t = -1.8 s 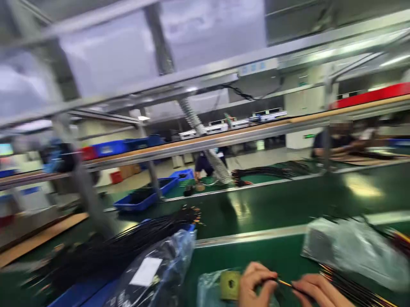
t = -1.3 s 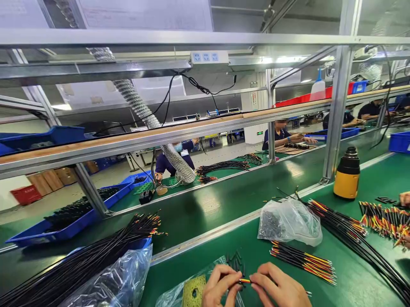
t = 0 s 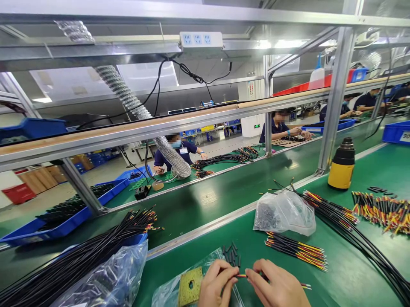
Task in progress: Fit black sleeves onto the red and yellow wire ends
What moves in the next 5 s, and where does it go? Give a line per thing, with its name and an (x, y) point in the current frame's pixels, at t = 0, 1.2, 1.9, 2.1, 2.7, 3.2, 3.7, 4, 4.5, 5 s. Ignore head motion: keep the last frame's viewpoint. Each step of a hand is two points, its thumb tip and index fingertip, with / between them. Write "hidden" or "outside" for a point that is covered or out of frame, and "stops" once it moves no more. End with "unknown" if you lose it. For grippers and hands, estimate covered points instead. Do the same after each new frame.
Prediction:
short black cable with red and yellow ends: (264, 279) (257, 294) (258, 294) (258, 293) (259, 293) hidden hidden hidden hidden hidden
short black cable with red and yellow ends: hidden hidden hidden hidden hidden hidden (261, 302) (270, 276) stops
small black sleeve: (234, 276) (244, 289) (246, 291) (246, 291) (247, 290) hidden hidden hidden hidden hidden
left hand: (235, 276)/(241, 272) (247, 292)/(248, 290) (246, 294)/(249, 291) (247, 295)/(248, 290) (245, 293)/(247, 289) (233, 292)/(240, 293) (237, 268)/(242, 275) (236, 262)/(240, 267) (238, 267)/(242, 272) (238, 269)/(243, 276)
right hand: (255, 275)/(248, 275) (250, 295)/(247, 301) (250, 295)/(245, 305) (250, 295)/(244, 302) (249, 295)/(242, 303) (275, 262)/(274, 265) (267, 303)/(259, 303) (261, 274)/(254, 275) (262, 277)/(253, 274) (262, 277)/(255, 271)

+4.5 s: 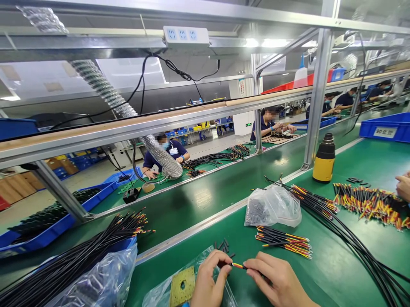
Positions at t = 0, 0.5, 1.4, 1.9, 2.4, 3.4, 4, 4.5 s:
short black cable with red and yellow ends: (258, 271) (257, 271) (256, 277) (257, 284) (259, 283) (259, 283) hidden hidden
small black sleeve: (229, 263) (229, 266) hidden hidden (243, 280) (243, 282) hidden hidden
left hand: (229, 263)/(232, 268) (229, 265)/(233, 271) (232, 272)/(238, 278) (240, 279)/(246, 280) (246, 285)/(244, 275) (248, 285)/(248, 282) (224, 270)/(233, 272) (227, 261)/(233, 265)
right hand: (251, 270)/(243, 269) (251, 270)/(245, 266) (250, 275)/(246, 275) (242, 276)/(247, 292) (245, 278)/(247, 296) (242, 284)/(247, 305) (261, 287)/(260, 287) outside

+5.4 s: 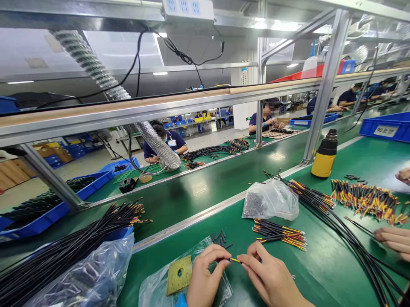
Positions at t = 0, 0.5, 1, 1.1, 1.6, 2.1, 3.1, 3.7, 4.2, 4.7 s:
short black cable with red and yellow ends: (259, 267) (260, 269) (255, 279) (255, 279) (262, 289) (262, 291) hidden hidden hidden hidden
small black sleeve: (227, 258) (233, 265) hidden hidden hidden hidden hidden hidden hidden hidden
small black sleeve: hidden hidden hidden hidden hidden hidden hidden (225, 259) (226, 260) (230, 270)
left hand: (228, 259)/(234, 261) (230, 266)/(238, 266) (235, 275)/(244, 276) (236, 276)/(244, 267) (245, 290)/(255, 288) (251, 293)/(255, 290) (211, 282)/(218, 284) (227, 261)/(224, 256) (229, 260)/(223, 257) (226, 265)/(231, 270)
right hand: (249, 261)/(239, 260) (249, 268)/(237, 263) (243, 274)/(244, 286) (243, 273)/(247, 292) (251, 289)/(246, 305) (252, 293)/outside (247, 304)/(252, 302) (243, 260)/(238, 262) (247, 264)/(240, 264) (245, 271)/(236, 270)

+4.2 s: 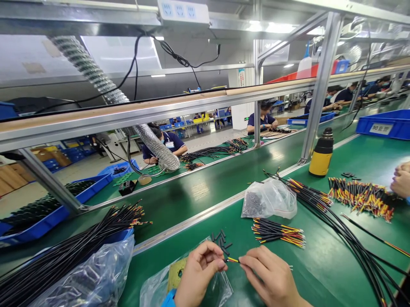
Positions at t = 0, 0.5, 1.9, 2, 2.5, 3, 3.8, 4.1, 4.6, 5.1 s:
short black cable with red and yellow ends: (258, 264) (257, 269) (258, 279) (257, 279) (257, 278) hidden hidden hidden hidden hidden
short black cable with red and yellow ends: hidden hidden hidden hidden hidden hidden outside (262, 267) (257, 249) (260, 249)
small black sleeve: (225, 259) (230, 269) (245, 283) (244, 282) (243, 280) hidden hidden hidden hidden hidden
left hand: (228, 259)/(222, 257) (226, 264)/(230, 269) (242, 285)/(250, 282) (243, 284)/(250, 281) (244, 283)/(247, 282) (220, 251)/(226, 249) (221, 249)/(228, 254) (221, 243)/(225, 247) (228, 247)/(226, 245) (230, 249)/(230, 249)
right hand: (246, 263)/(240, 262) (244, 270)/(236, 269) (246, 282)/(246, 293) (245, 282)/(246, 292) (244, 281)/(241, 293) (263, 218)/(263, 222) outside (256, 280)/(256, 282) (245, 245)/(237, 243) (249, 247)/(241, 244)

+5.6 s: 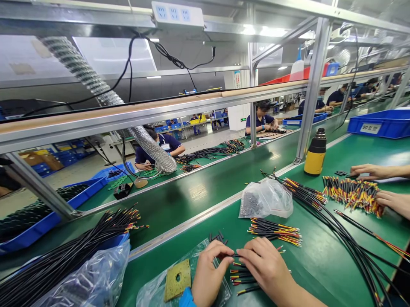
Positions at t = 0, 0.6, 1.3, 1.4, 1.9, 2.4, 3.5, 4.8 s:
short black cable with red and yellow ends: (258, 253) (255, 263) (259, 268) (259, 267) (267, 287) hidden hidden hidden
short black cable with red and yellow ends: hidden hidden hidden hidden hidden (252, 268) (255, 250) (254, 260)
small black sleeve: (235, 255) (237, 260) (245, 268) (244, 267) (250, 290) hidden hidden hidden
left hand: (232, 256)/(236, 257) (238, 263)/(238, 253) (243, 269)/(244, 265) (243, 270)/(244, 265) (216, 250)/(220, 243) (223, 243)/(229, 247) (229, 246)/(230, 247) (241, 259)/(246, 259)
right hand: (243, 256)/(238, 255) (239, 258)/(238, 266) (242, 267)/(240, 279) (242, 267)/(240, 279) (256, 222)/(255, 227) (252, 265)/(249, 268) (250, 248)/(242, 249) (243, 255)/(243, 264)

